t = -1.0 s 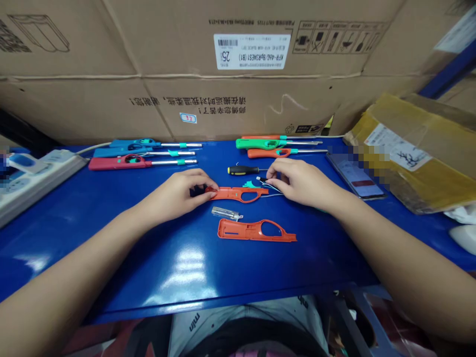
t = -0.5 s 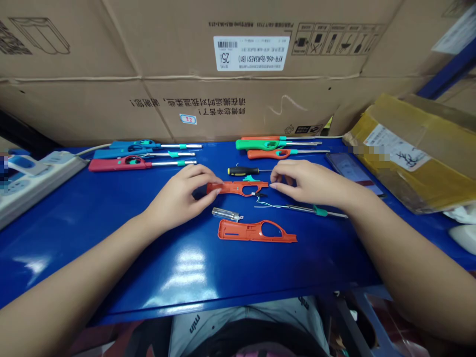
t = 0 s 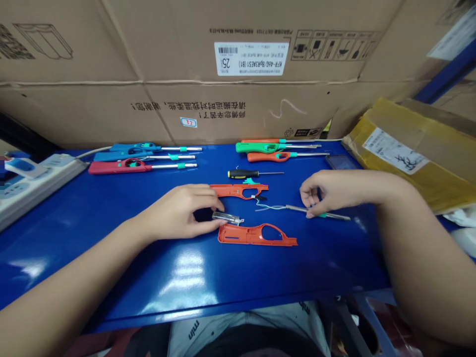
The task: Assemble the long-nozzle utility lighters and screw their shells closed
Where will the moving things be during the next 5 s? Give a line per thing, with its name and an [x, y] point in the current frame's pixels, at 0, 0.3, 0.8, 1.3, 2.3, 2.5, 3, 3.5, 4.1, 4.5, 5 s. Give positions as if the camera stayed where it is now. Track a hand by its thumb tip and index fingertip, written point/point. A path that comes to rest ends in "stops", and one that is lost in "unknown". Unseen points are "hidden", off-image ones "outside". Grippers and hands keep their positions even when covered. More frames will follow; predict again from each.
orange lighter shell half: [255, 236] [255, 236] [250, 232] [249, 228] [244, 223] stops
metal nozzle tube with wires: [315, 213] [288, 200] [290, 199] [288, 199] [274, 201] stops
green plastic trigger: [249, 181] [249, 181] [249, 181] [249, 181] [249, 181] [249, 181] [250, 173] [236, 196] [247, 204] [282, 177] hidden
left hand: [222, 222]/[225, 214] [224, 222]/[224, 219] [233, 236]/[239, 217] [242, 235]/[243, 225] [235, 203]/[228, 209] [234, 201]/[224, 212] [229, 195]/[230, 191] [237, 197]/[238, 198] [245, 212]/[243, 209] [231, 201]/[234, 197] [237, 204]/[237, 203]
right hand: [309, 216]/[315, 208] [292, 204]/[295, 203] [280, 191]/[284, 189] [296, 201]/[299, 200] [263, 181]/[261, 184] [261, 183]/[258, 186] [266, 176]/[264, 181] [255, 200]/[253, 201] [247, 215]/[247, 200] [278, 184]/[282, 182] [289, 185]/[279, 193]

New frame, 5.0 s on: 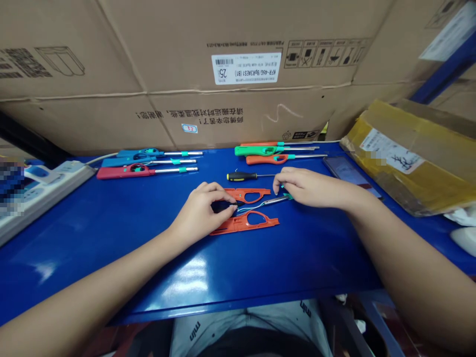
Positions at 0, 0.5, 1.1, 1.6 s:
metal nozzle tube with wires: [283, 197] [286, 201] [294, 217] [285, 222]
green plastic trigger: hidden hidden [276, 191] [255, 205]
black piezo igniter: [223, 206] [226, 205] [240, 213] [249, 217]
left hand: [236, 206]/[236, 205] [237, 204]/[239, 203] [242, 218]/[248, 212] [242, 222]/[249, 215]
right hand: [285, 187]/[277, 195] [283, 206]/[285, 205] [275, 194]/[264, 200] [253, 214]/[252, 207]

